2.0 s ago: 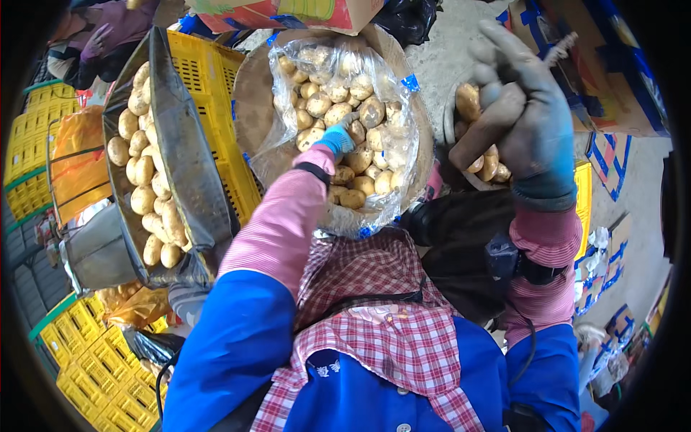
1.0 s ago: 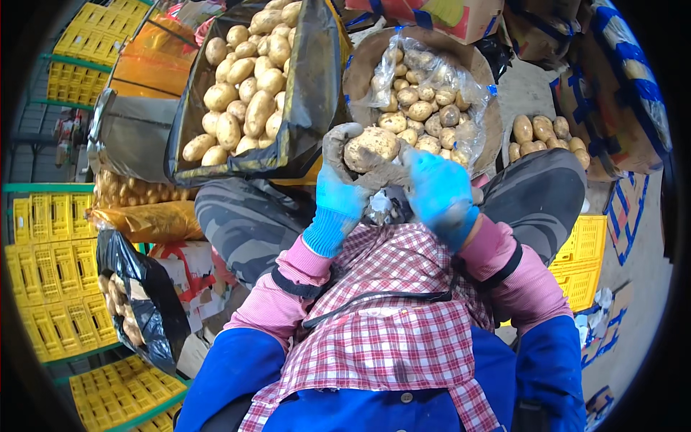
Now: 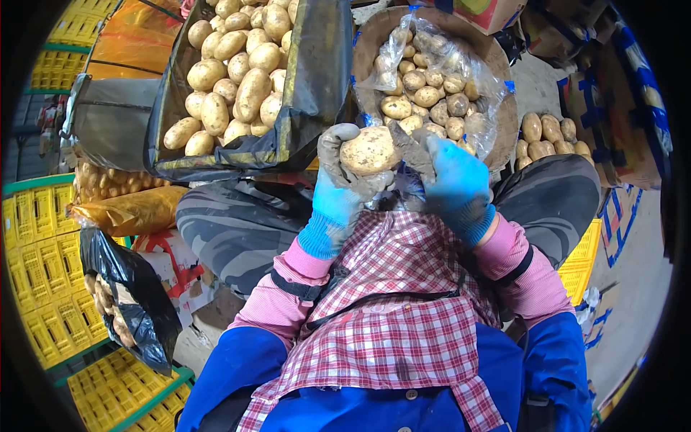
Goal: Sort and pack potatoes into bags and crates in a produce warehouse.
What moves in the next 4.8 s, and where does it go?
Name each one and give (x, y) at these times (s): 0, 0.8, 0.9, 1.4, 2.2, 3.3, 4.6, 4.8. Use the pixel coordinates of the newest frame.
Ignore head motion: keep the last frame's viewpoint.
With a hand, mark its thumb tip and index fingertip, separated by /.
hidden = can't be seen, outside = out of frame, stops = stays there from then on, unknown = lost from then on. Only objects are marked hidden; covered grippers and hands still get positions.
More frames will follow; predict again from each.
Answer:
muddy knife: (419, 160) (428, 195) (449, 173) (474, 172) (414, 151) (613, 180) (551, 121) (507, 117)
speckled potato: (369, 150) (408, 165) (411, 165) (412, 159) (363, 161) (602, 177) hidden hidden
oval potato: hidden hidden hidden hidden hidden hidden (396, 107) (449, 86)
left hand: (393, 178)/(357, 133) (419, 194)/(397, 144) (421, 193)/(404, 147) (427, 191)/(403, 122) (391, 185)/(360, 129) (401, 140)/(399, 119) (424, 132)/(424, 117) (464, 103)/(449, 71)
right hand: (429, 160)/(427, 133) (438, 195)/(437, 168) (445, 185)/(448, 155) (445, 170)/(436, 134) (418, 170)/(416, 137) (598, 177)/(611, 163) (536, 99)/(533, 74) (491, 94)/(485, 85)

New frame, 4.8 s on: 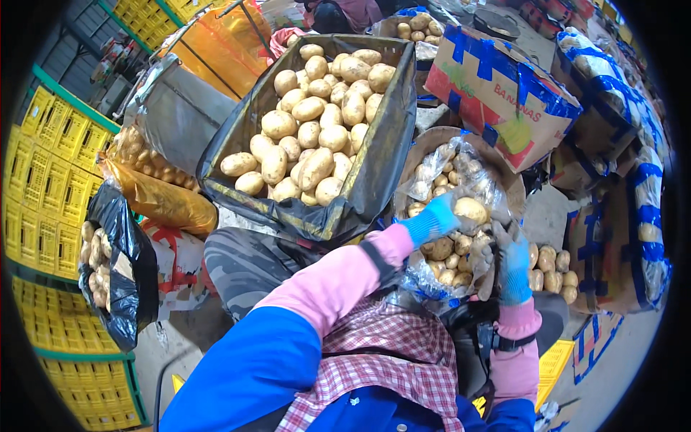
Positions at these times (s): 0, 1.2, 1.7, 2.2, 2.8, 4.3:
muddy knife: (505, 248) hidden (549, 256) (576, 250) (570, 246) (458, 295)
oval potato: (470, 211) (401, 257) (276, 166) hidden hidden hidden
left hand: (476, 228)/(474, 197) (406, 291)/(401, 231) (285, 183)/(277, 157) (442, 240)/(439, 236) (425, 205)/(431, 200) (428, 288)/(425, 205)
right hand: (499, 228)/(498, 218) (412, 287)/(428, 243) (522, 245)/(528, 222) (568, 235)/(575, 212) (567, 230)/(560, 215) (444, 289)/(458, 230)

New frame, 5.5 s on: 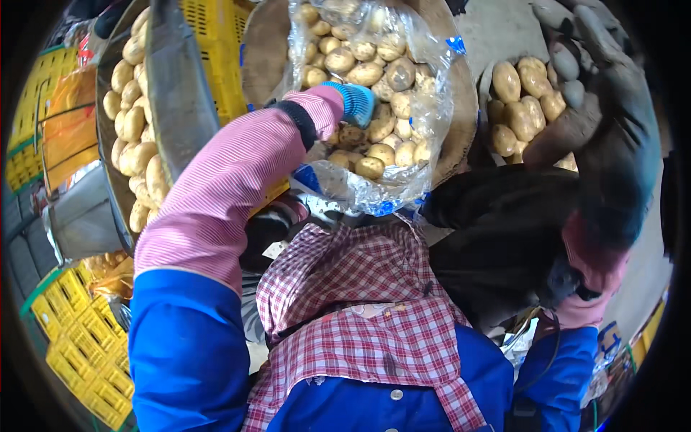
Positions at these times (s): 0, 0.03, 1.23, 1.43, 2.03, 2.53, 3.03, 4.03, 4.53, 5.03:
muddy knife: (578, 124) (573, 123) (579, 105) (528, 58) (384, 225) (327, 241) (308, 220) (586, 70) (598, 75) (511, 39)
large pale potato: hidden hidden (349, 71) (391, 50) (300, 191) (266, 214) (145, 212) hidden hidden hidden
left hand: (367, 133)/(379, 123) (365, 137)/(378, 130) (341, 93)/(330, 81) (397, 88)/(393, 39) (328, 244)/(239, 159) (285, 254)/(216, 196) (171, 217)/(127, 202) (363, 80)/(355, 68) (338, 30)/(317, 10) (274, 29)/(300, 18)
right hand: (616, 59)/(587, 18) (621, 66)/(592, 24) (564, 41)/(537, 17) (484, 57)/(474, 34) (361, 187)/(326, 160) (287, 221)/(265, 158) (255, 204)/(258, 146) (581, 18)/(530, 5) (575, 35)/(534, 25) (487, 8)/outside

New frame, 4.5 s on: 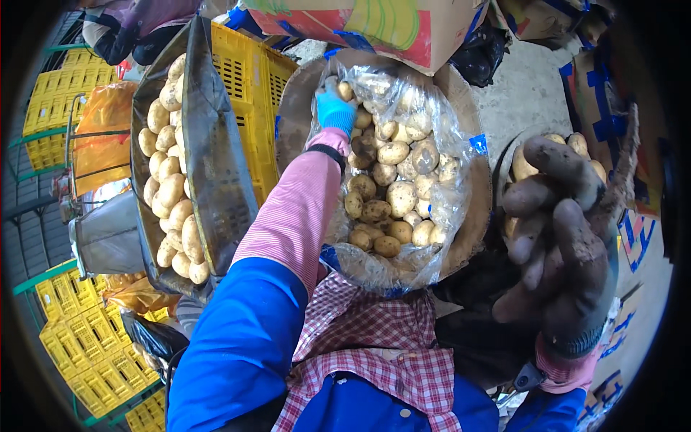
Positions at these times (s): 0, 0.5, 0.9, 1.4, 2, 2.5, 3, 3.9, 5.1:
muddy knife: (588, 227) (509, 180) (480, 188) (480, 181) (579, 194) (563, 203) (438, 190) hidden (344, 326)
small potato: (342, 92) hidden (96, 380) hidden hidden hidden hidden hidden hidden
pair of potatoes: hidden hidden hidden hidden (331, 124) (342, 127) (98, 296) hidden hidden
smooth oval potato: hidden hidden hidden hidden hidden hidden hidden (332, 122) (271, 295)
clear plastic bag: (394, 173) (394, 173) (394, 173) (394, 173) (368, 169) (376, 168) stops
left hand: (356, 100)/(336, 78) (290, 129)/(315, 115) (101, 278)/(104, 256) (349, 227)/(357, 214) (370, 114)/(356, 112) (333, 117)/(357, 116) (88, 307)/(85, 292) (365, 150)/(363, 133) (285, 326)/(225, 259)
right hand: (575, 191)/(539, 156) (488, 158)/(465, 128) (446, 195)/(439, 167) (455, 140)/(436, 97) (558, 165)/(527, 145) (551, 167)/(521, 142) (411, 167)/(408, 137) (500, 198)/(491, 158) (301, 316)/(291, 258)

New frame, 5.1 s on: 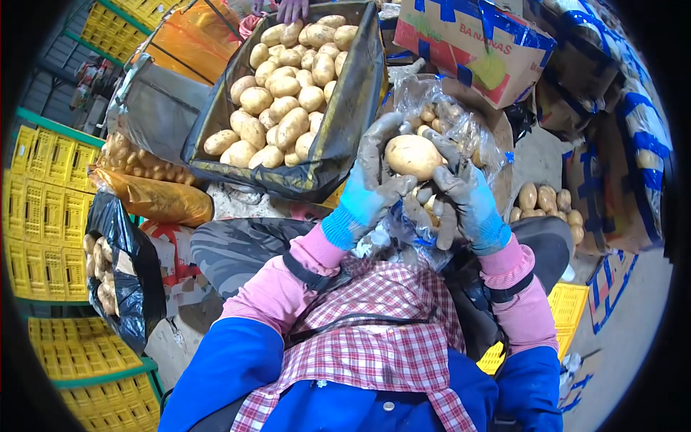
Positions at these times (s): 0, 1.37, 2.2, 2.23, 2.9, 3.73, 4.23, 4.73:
muddy knife: (453, 200) (426, 217) (472, 191) (472, 192) (577, 183) (538, 162) (494, 154) (460, 163)
smooth oval potato: (413, 157) (326, 175) (264, 145) (265, 149) hidden hidden hidden hidden
large brownish potato: hidden hidden hidden hidden hidden (479, 141) (274, 133) (91, 100)
left hand: (418, 180)/(395, 118) (305, 172)/(323, 151) (266, 159)/(271, 128) (264, 161)/(269, 129) (433, 201)/(439, 184) (470, 138)/(484, 139) (246, 138)/(282, 114) (79, 97)/(92, 92)
right hand: (441, 170)/(432, 144) (419, 204)/(419, 179) (463, 167)/(461, 153) (467, 166)/(464, 152) (577, 157)/(566, 141) (522, 164)/(517, 149) (479, 172)/(481, 159) (487, 177)/(491, 168)

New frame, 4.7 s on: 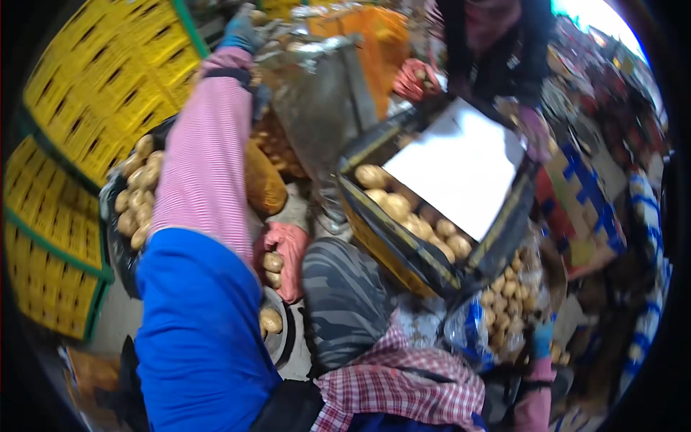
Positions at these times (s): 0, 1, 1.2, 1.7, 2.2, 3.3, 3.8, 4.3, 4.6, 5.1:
muddy knife: (531, 304) (479, 297) (487, 288) (477, 231) (487, 263) hidden hidden hidden hidden hidden
black plastic crate liner: (437, 200) (427, 194) (436, 195) (442, 198) (449, 197) (449, 186) (464, 181) (493, 183) stops
left hand: (249, 1)/(261, 10) (328, 153)/(329, 147) (346, 155)/(349, 149) (399, 254)/(421, 221) (385, 197)/(393, 193) (430, 175)/(431, 153) (461, 192)/(472, 181) (470, 284)/(482, 269) (495, 313)/(504, 308) (542, 297)/(549, 290)
right hand: (531, 317)/(537, 311) (484, 275)/(481, 273) (493, 260)/(490, 256) (473, 204)/(464, 191) (485, 235)/(478, 217) (558, 246)/(551, 225) unknown

